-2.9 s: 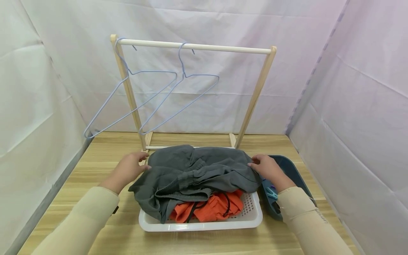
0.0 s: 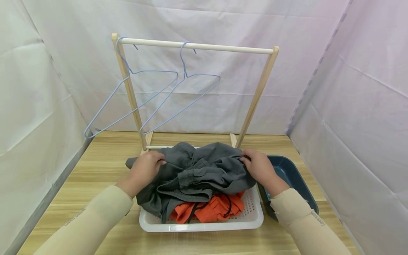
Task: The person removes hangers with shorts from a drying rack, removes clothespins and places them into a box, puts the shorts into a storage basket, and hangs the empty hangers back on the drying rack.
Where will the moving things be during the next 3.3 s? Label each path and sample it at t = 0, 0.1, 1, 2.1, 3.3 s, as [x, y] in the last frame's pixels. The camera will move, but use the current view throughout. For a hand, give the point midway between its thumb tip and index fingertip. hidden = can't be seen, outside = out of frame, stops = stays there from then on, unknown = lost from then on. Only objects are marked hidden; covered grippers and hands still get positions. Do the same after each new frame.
dark gray shorts: [193, 176] [193, 176] [193, 177] [199, 182] [201, 182]
left hand: [164, 162] [166, 163] [186, 182] [192, 196] [186, 193]
right hand: [241, 161] [238, 162] [225, 188] [222, 202] [223, 195]

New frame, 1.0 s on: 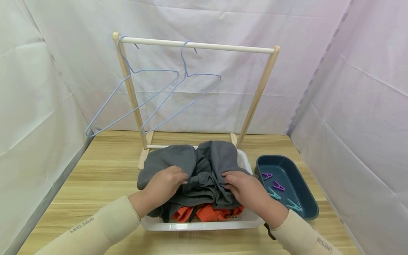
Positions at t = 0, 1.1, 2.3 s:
dark gray shorts: [193, 176] [200, 181] [202, 181]
left hand: [186, 181] [193, 195] [187, 192]
right hand: [226, 187] [222, 201] [223, 195]

